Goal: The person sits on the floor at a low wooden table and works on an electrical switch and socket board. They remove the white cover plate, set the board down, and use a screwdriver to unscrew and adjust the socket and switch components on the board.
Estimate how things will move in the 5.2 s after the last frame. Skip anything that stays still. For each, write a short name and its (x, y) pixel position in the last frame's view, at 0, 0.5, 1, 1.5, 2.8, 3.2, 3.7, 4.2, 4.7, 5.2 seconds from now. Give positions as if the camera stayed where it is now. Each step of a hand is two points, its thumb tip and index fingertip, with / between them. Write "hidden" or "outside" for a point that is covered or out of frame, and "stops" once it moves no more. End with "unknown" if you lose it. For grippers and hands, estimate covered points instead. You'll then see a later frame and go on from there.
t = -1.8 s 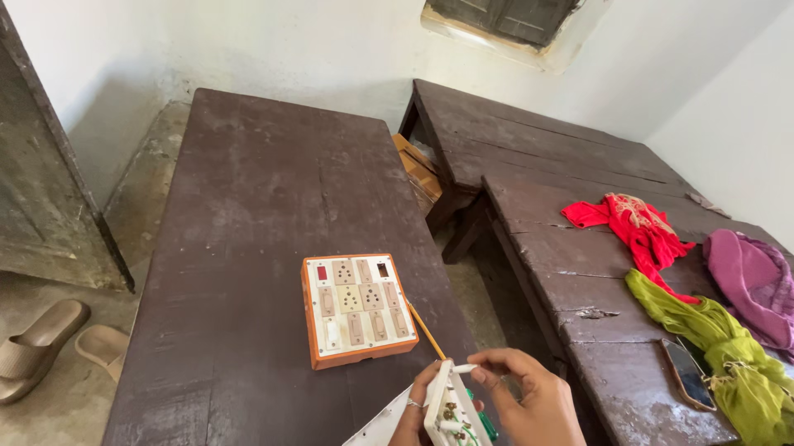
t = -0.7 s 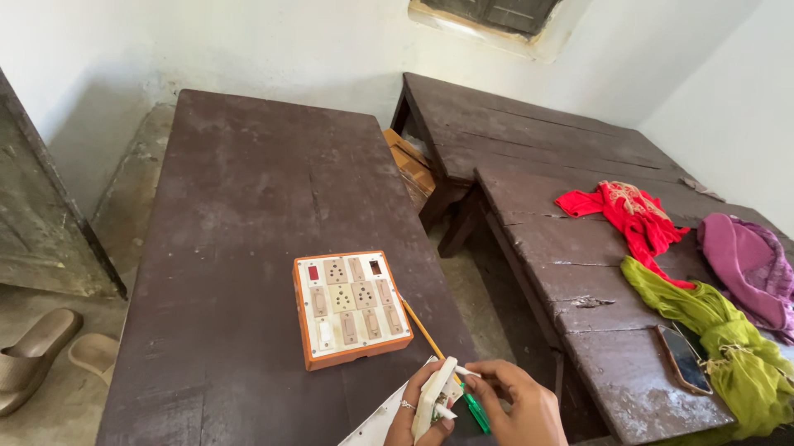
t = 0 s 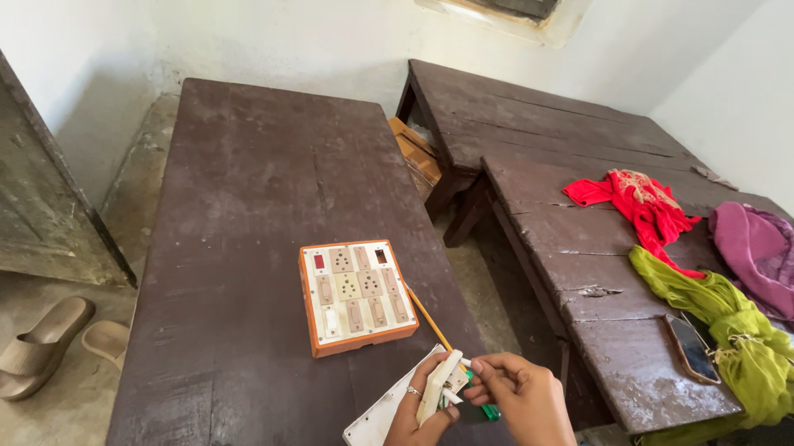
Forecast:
long white switch and socket board: (435, 396) (434, 401) (434, 404) (433, 400) (430, 399) (433, 397) (434, 405) (431, 400) (432, 403) (427, 412)
left hand: (450, 416)/(449, 358) (450, 413)/(449, 356) (450, 411)/(450, 357) (452, 409)/(453, 356) (446, 411)/(451, 363) (442, 420)/(443, 363) (446, 427)/(448, 368) (442, 423)/(444, 362) (446, 427)/(452, 367) (439, 430)/(446, 364)
right hand: (477, 365)/(470, 366) (475, 377)/(469, 369) (475, 368)/(470, 364) (475, 372)/(477, 362) (476, 382)/(477, 371) (468, 378)/(466, 380) (475, 378)/(471, 404) (470, 378)/(461, 389) (469, 383)/(464, 377) (470, 387)/(469, 373)

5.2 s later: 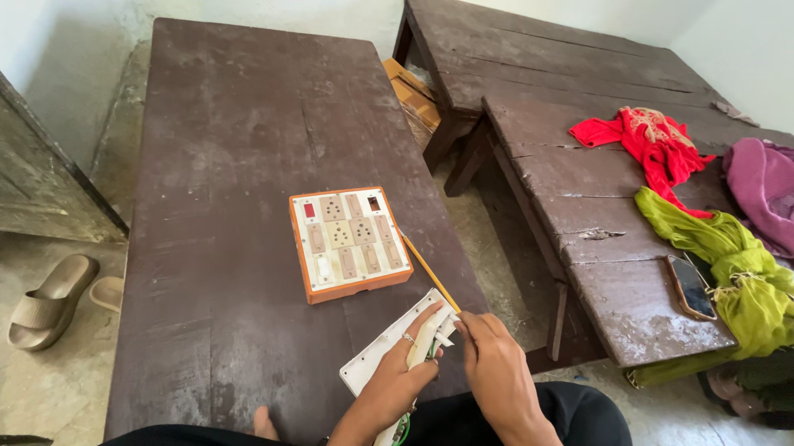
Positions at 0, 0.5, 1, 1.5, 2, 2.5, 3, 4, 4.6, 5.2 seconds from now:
long white switch and socket board: (419, 356) (424, 357) (456, 387) (441, 364) (427, 364) (425, 365) (425, 365) (422, 370) (427, 375) (414, 376)
left hand: (430, 371)/(438, 310) (439, 381)/(445, 309) (456, 411)/(450, 329) (446, 395)/(450, 325) (450, 394)/(454, 325) (446, 387)/(455, 324) (445, 386)/(453, 327) (445, 389)/(457, 329) (445, 401)/(456, 332) (435, 386)/(445, 318)
right hand: (462, 331)/(461, 317) (462, 327)/(460, 322) (483, 350)/(487, 332) (477, 348)/(487, 320) (467, 338)/(460, 334) (471, 343)/(465, 339) (472, 332)/(461, 345) (470, 343)/(471, 340) (467, 337)/(467, 349) (469, 348)/(469, 333)

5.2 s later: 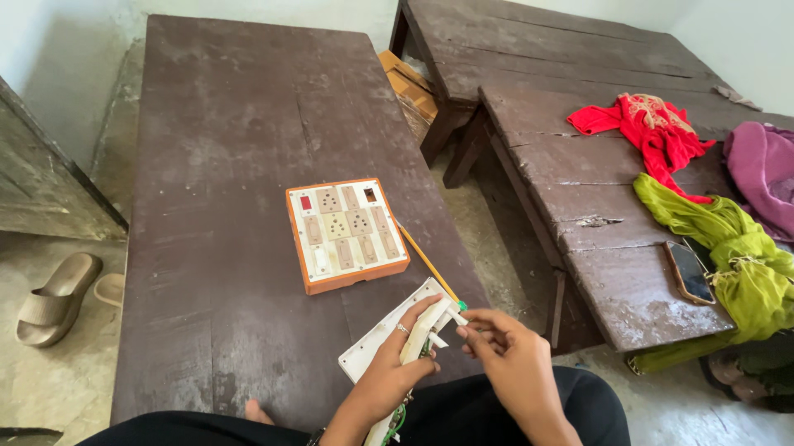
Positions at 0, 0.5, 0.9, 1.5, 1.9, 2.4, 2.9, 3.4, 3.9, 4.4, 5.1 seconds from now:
long white switch and socket board: (411, 361) (411, 359) (409, 358) (392, 361) (403, 356) (401, 344) (406, 338) (402, 338) (405, 344) (404, 343) (402, 374)
left hand: (431, 369)/(441, 303) (430, 369)/(443, 304) (429, 363)/(438, 301) (398, 335)/(392, 280) (414, 353)/(415, 288) (412, 359)/(418, 287) (418, 361)/(423, 289) (416, 355)/(422, 289) (418, 367)/(423, 296) (426, 359)/(427, 296) (415, 350)/(415, 291)
right hand: (465, 332)/(465, 318) (473, 312)/(462, 337) (457, 333)/(467, 307) (450, 346)/(447, 315) (422, 337)/(423, 321) (423, 346)/(427, 326) (426, 344)/(431, 335) (426, 336)/(432, 323) (439, 327)/(436, 329) (420, 335)/(426, 340) (413, 321)/(421, 332)

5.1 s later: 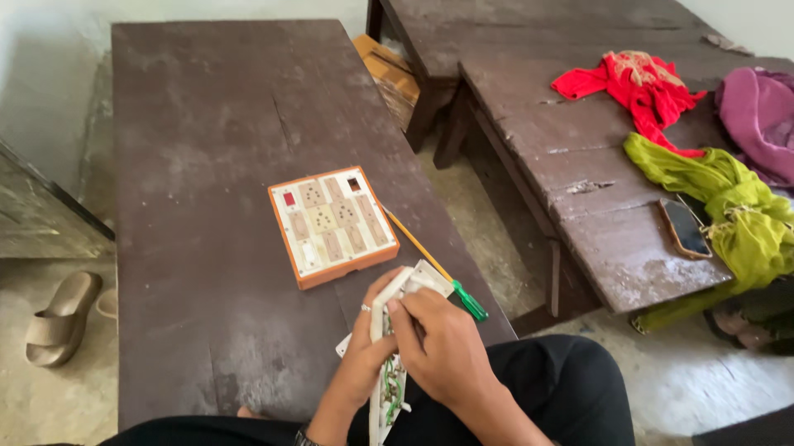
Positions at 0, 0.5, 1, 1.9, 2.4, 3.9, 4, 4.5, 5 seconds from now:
long white switch and socket board: (388, 362) (350, 337) (334, 335) (338, 335) (329, 336) (246, 319) (244, 322) (241, 323) (243, 336)
left hand: (401, 336)/(397, 277) (307, 314)/(341, 268) (297, 319)/(317, 268) (326, 275)/(294, 271) (308, 277)/(266, 303) (198, 277)/(180, 321) (203, 279)/(171, 322) (255, 277)/(171, 300) (299, 291)/(226, 280)
right hand: (392, 309)/(403, 319) (482, 337)/(474, 354) (426, 419)/(428, 397) (409, 395)/(401, 383) (402, 399)/(400, 384) (434, 352)/(427, 342) (440, 343)/(435, 336) (443, 334)/(433, 330) (455, 325)/(428, 323)

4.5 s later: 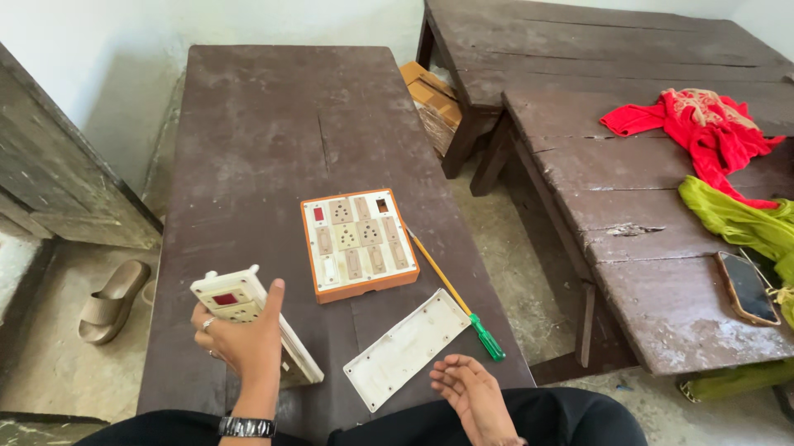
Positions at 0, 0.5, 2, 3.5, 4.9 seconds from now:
long white switch and socket board: (263, 326) (264, 338) (260, 340) (253, 348) (302, 294)
left hand: (280, 284)/(205, 296) (320, 302)/(256, 284) (232, 272)/(205, 270) (212, 260)/(194, 261) (240, 246)/(261, 227)
right hand: (457, 365)/(447, 359) (470, 358)/(443, 351) (451, 359)/(438, 356) (300, 331)/(296, 340) (357, 299)/(352, 289)

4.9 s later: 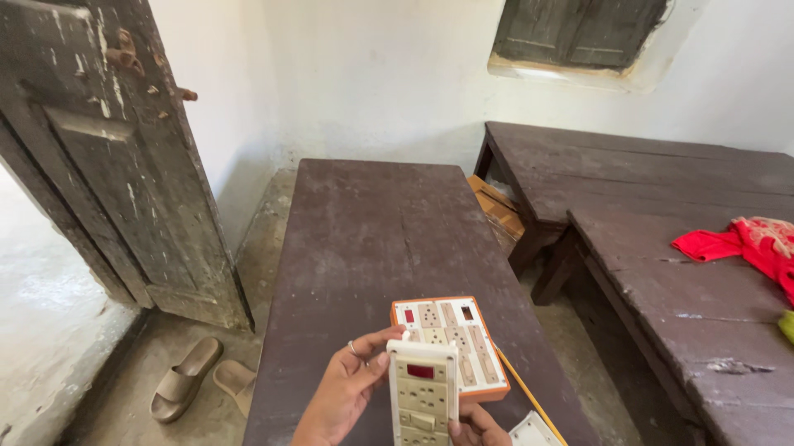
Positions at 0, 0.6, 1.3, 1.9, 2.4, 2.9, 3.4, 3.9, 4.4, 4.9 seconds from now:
long white switch and socket board: (423, 409) (435, 401) (490, 404) (491, 407) (485, 415) (488, 420) (466, 409) (462, 418) (455, 428) (440, 427)
left hand: (384, 357)/(398, 339) (369, 387)/(389, 331) (400, 370)/(410, 359) (399, 360)/(410, 358) (396, 362)/(402, 355) (398, 366)/(405, 346) (388, 351)/(401, 343) (413, 373)/(418, 346) (412, 367)/(419, 346) (401, 360)/(407, 346)
right hand: (453, 415)/(447, 403) (469, 420)/(459, 402) (479, 434)/(475, 422) (480, 440)/(476, 422) (465, 442)/(469, 435) outside/(478, 432) (481, 439)/(483, 419) (503, 425)/(488, 413) (489, 427)/(474, 412) (485, 430)/(468, 412)

